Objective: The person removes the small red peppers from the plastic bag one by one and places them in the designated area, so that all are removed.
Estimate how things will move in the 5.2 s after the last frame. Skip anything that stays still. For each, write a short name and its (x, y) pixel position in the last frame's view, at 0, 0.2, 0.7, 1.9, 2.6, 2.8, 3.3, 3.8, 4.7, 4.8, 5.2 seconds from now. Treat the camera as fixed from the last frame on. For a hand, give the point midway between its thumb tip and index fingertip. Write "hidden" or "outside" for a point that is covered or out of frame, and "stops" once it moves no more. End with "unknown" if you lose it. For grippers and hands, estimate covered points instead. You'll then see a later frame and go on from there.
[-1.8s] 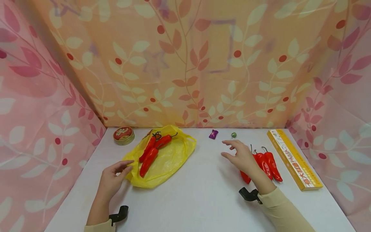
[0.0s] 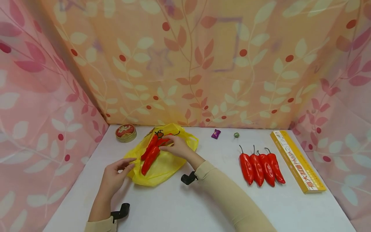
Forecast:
red pepper: (150, 160) (150, 160) (150, 160) (150, 161) (167, 158) (174, 156) (193, 154) (215, 157) (234, 165) (235, 166) (236, 168)
right hand: (159, 144) (156, 146) (152, 148) (148, 148) (161, 142) (167, 141) (186, 141) (209, 144) (230, 155) stops

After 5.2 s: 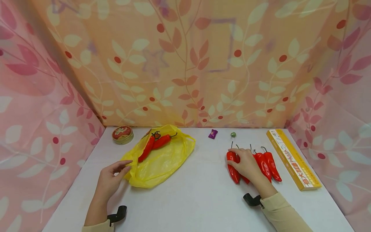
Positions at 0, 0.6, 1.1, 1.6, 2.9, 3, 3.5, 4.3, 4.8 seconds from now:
red pepper: (162, 142) (162, 142) (162, 142) (162, 142) (162, 142) (162, 142) (160, 142) (165, 149) (183, 153)
right hand: (228, 156) (228, 156) (226, 154) (206, 145) (165, 139) (165, 138) (163, 138) (170, 142) (190, 137)

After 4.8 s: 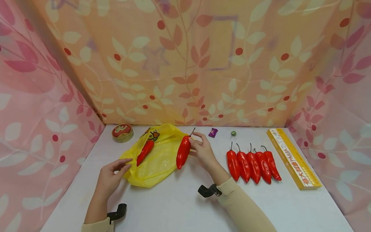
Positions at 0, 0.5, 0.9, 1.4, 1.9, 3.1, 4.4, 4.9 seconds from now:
red pepper: (183, 152) (201, 155) (215, 159) (223, 163) stops
right hand: (190, 136) (199, 142) (211, 147) (218, 152) (218, 153) (206, 143) (157, 139) (148, 142)

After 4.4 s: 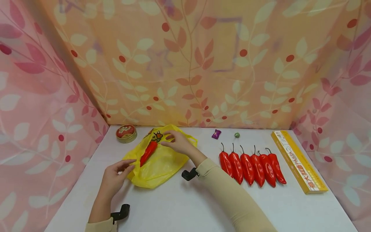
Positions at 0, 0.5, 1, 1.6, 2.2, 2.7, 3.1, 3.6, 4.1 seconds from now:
red pepper: (149, 152) (148, 152) (148, 152) (149, 155) (155, 153) (167, 153) (178, 158) (208, 163) (217, 164)
right hand: (160, 140) (151, 143) (149, 148) (150, 150) (156, 141) (164, 140) (177, 145) (204, 149) (211, 151)

